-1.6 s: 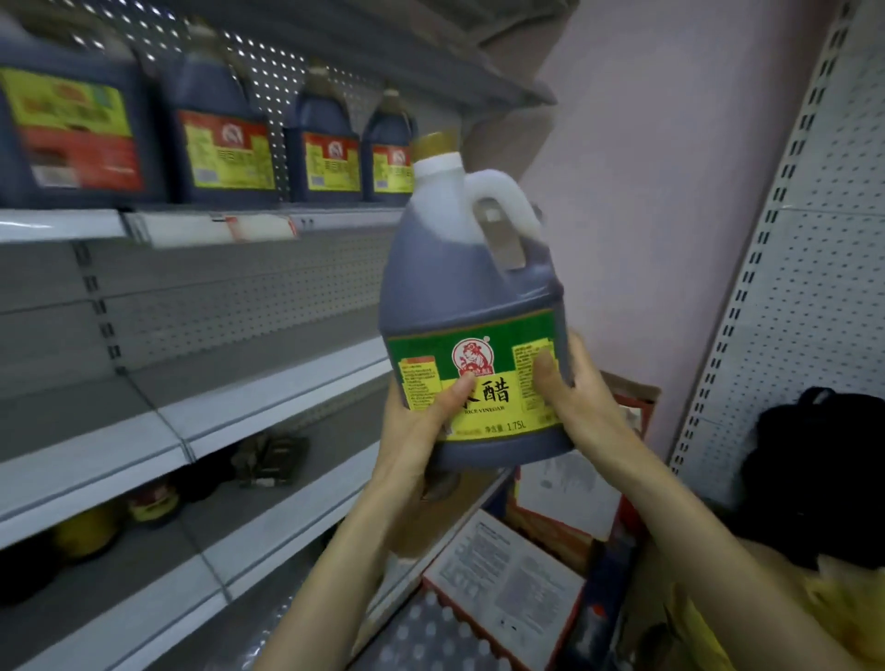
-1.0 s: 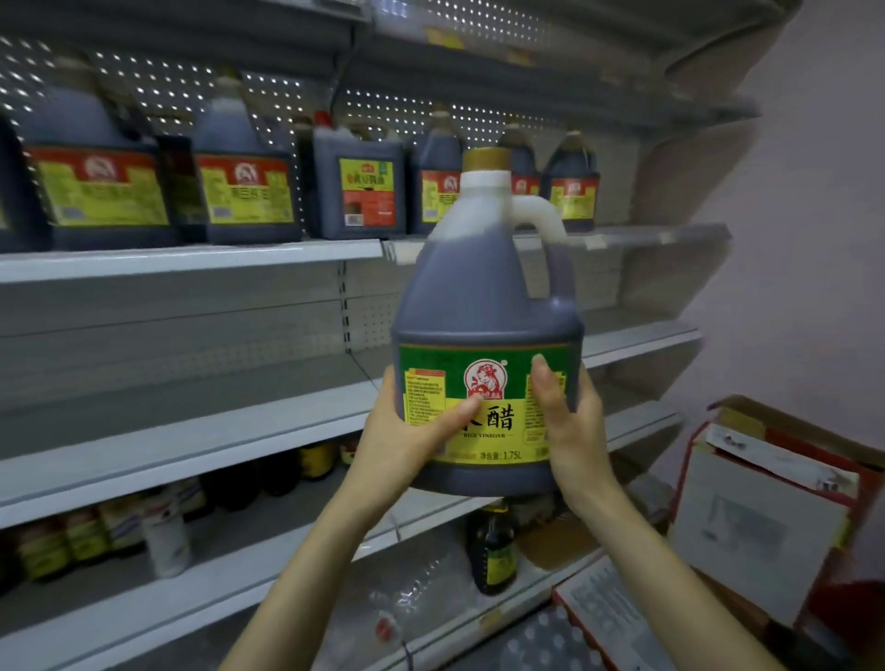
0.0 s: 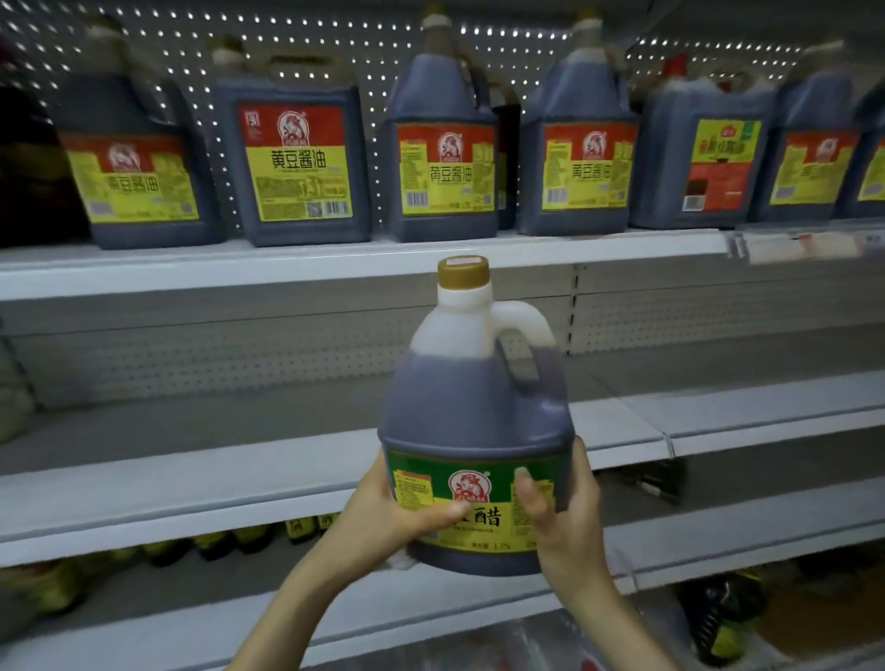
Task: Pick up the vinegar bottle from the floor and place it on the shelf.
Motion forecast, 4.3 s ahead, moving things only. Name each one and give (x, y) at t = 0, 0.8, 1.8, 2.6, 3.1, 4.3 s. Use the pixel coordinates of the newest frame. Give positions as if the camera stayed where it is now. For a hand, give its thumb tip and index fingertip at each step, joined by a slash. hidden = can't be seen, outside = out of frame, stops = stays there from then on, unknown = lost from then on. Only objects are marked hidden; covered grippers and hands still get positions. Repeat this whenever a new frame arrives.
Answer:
gold-capped vinegar jug with green and yellow label: (474, 429) (303, 390) (128, 407) (128, 403) (107, 401) hidden
left hand: (476, 518)/(441, 459) (300, 448)/(294, 409) (112, 447)/(128, 416) (116, 447)/(125, 421) (89, 415)/(80, 399) (533, 634)/(551, 525)
right hand: (511, 476)/(523, 423) (310, 408)/(341, 391) (137, 429)/(174, 401) (134, 428)/(178, 409) (169, 443)/(222, 410) outside

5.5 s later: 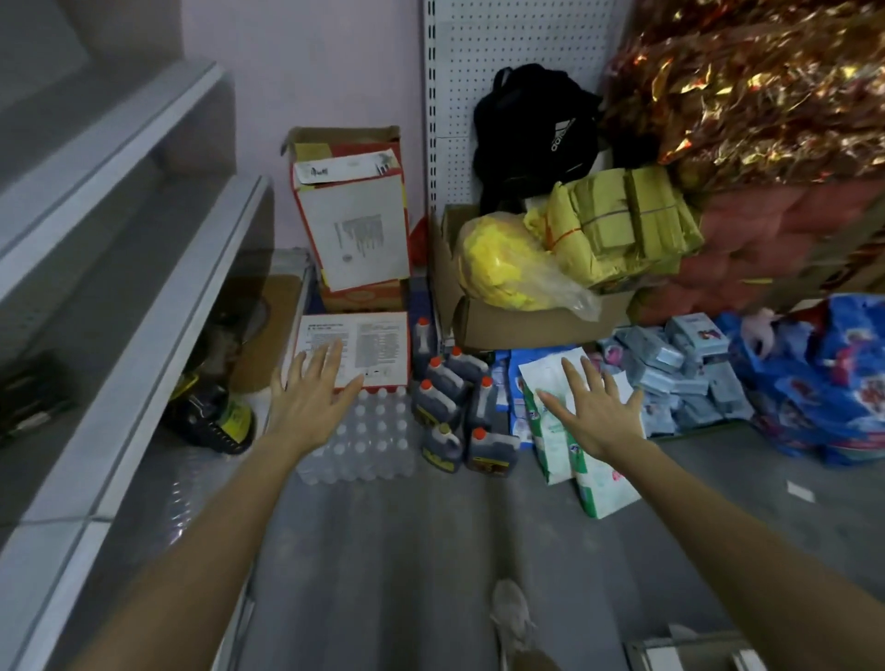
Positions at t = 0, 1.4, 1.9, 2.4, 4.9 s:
red-capped square vinegar jug with dark red label: (492, 451) (492, 451) (492, 451) (492, 451) (401, 141)
left hand: (356, 374)/(333, 336) (402, 330)/(389, 312) (432, 365)/(417, 381) (442, 402)/(429, 416) unknown
right hand: (542, 394)/(566, 356) (507, 315)/(521, 305) (498, 357)/(510, 352) (483, 414)/(497, 401) (359, 61)/(356, 32)

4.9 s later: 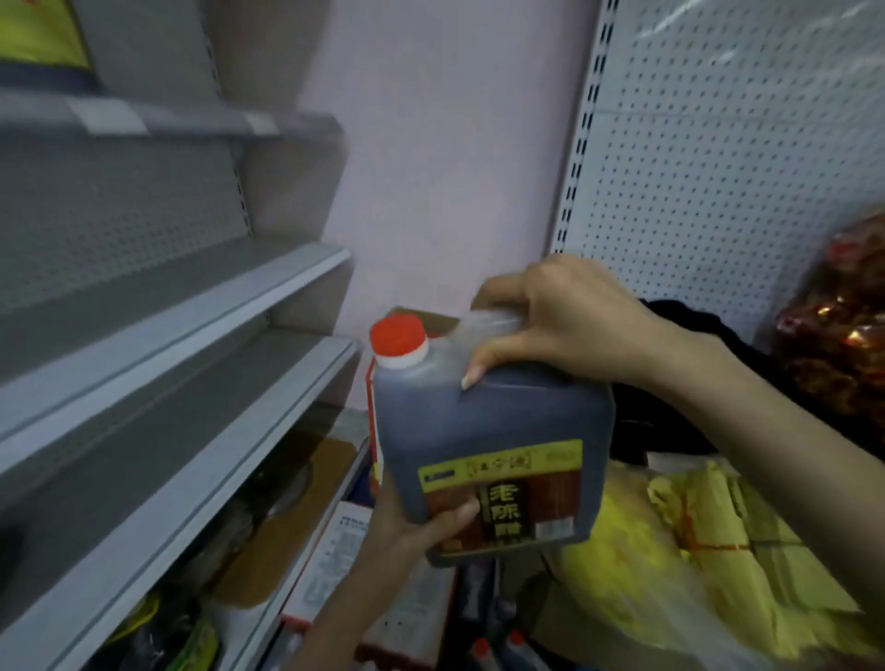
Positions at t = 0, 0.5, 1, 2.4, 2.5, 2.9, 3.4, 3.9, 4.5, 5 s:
red-capped square vinegar jug with dark red label: (495, 443) (359, 38) outside hidden hidden hidden hidden hidden hidden hidden

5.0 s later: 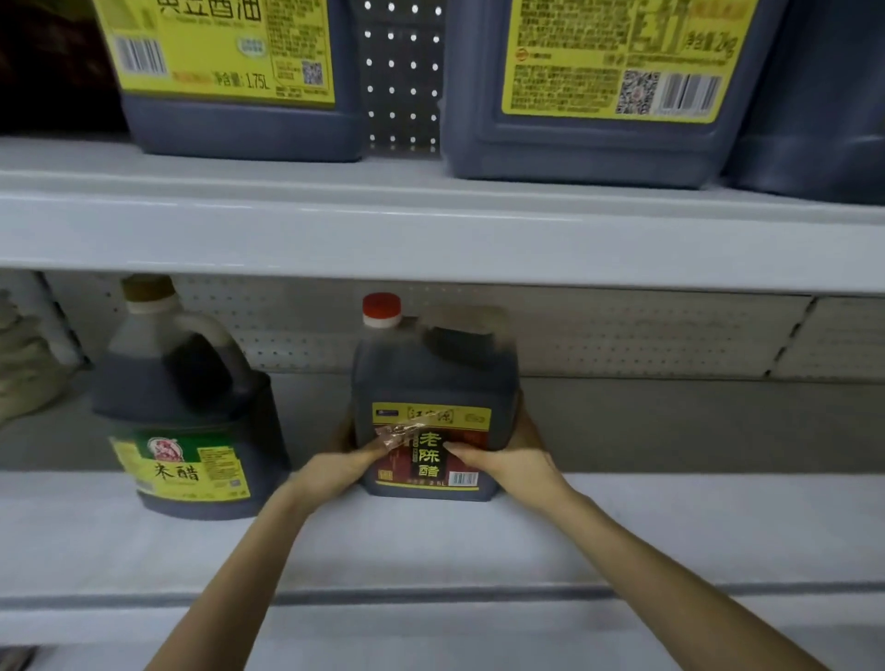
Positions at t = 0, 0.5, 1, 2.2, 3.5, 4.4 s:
left hand: (394, 439)/(372, 448) (394, 434)/(380, 417) (484, 464)/(431, 412) unknown
right hand: (443, 453)/(471, 402) (485, 462)/(523, 410) (835, 614)/(854, 525) unknown

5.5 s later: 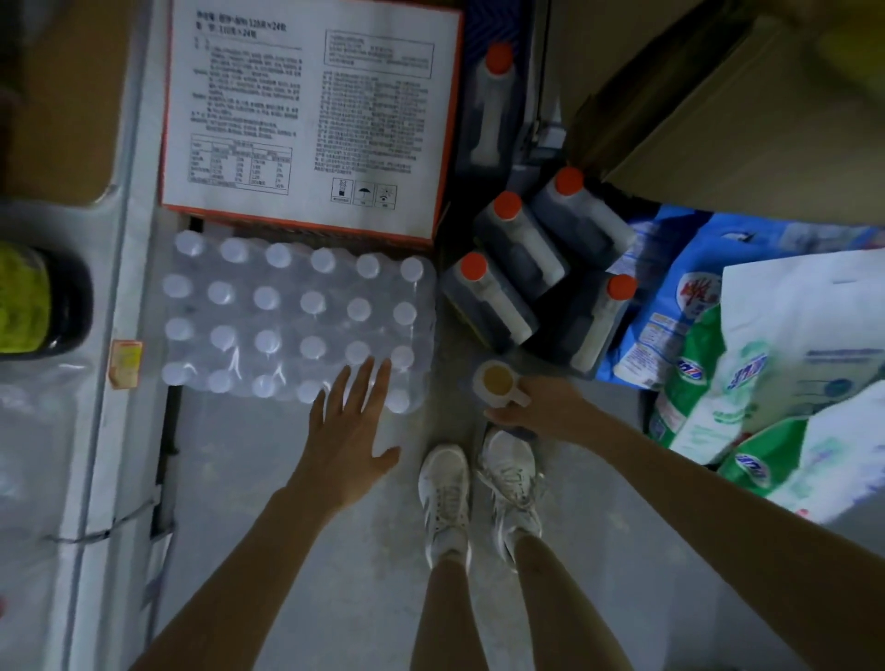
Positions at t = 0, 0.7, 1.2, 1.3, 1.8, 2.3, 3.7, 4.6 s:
gold-capped vinegar jug with green and yellow label: (509, 392) (379, 225) hidden hidden hidden hidden hidden hidden
left hand: (408, 442)/(380, 353) (378, 587)/(245, 263) unknown

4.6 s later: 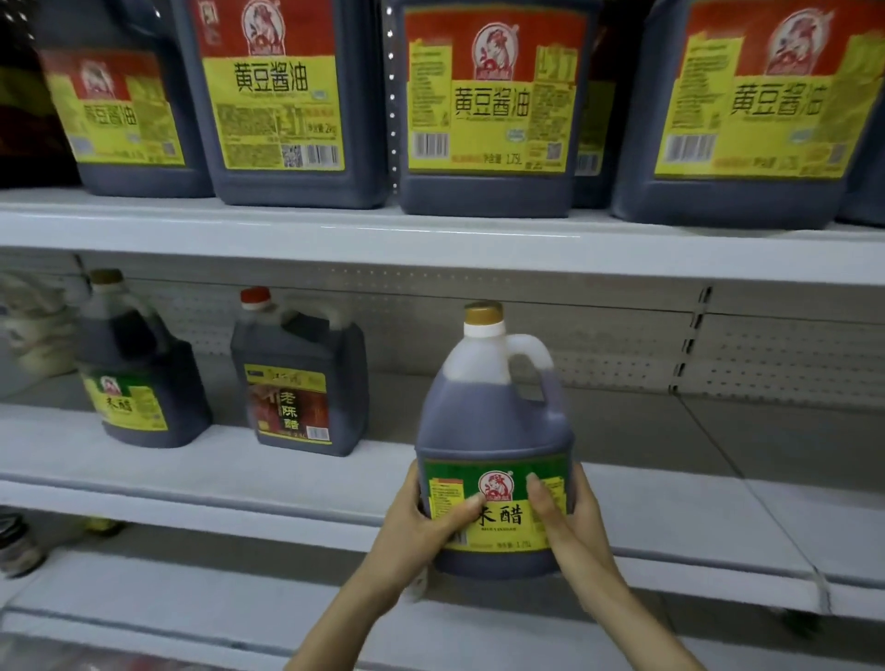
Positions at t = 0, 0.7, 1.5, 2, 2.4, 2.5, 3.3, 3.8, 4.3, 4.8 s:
gold-capped vinegar jug with green and yellow label: (495, 454) (450, 425) (469, 417) (449, 423) (449, 423) (449, 423) hidden hidden hidden hidden
left hand: (483, 508)/(463, 478) (411, 452)/(401, 424) (417, 450)/(401, 426) (471, 502)/(476, 441) outside/(645, 622) outside/(704, 626) unknown
right hand: (523, 492)/(525, 456) (425, 437)/(456, 421) (445, 446)/(458, 426) (572, 550)/(628, 514) outside outside unknown

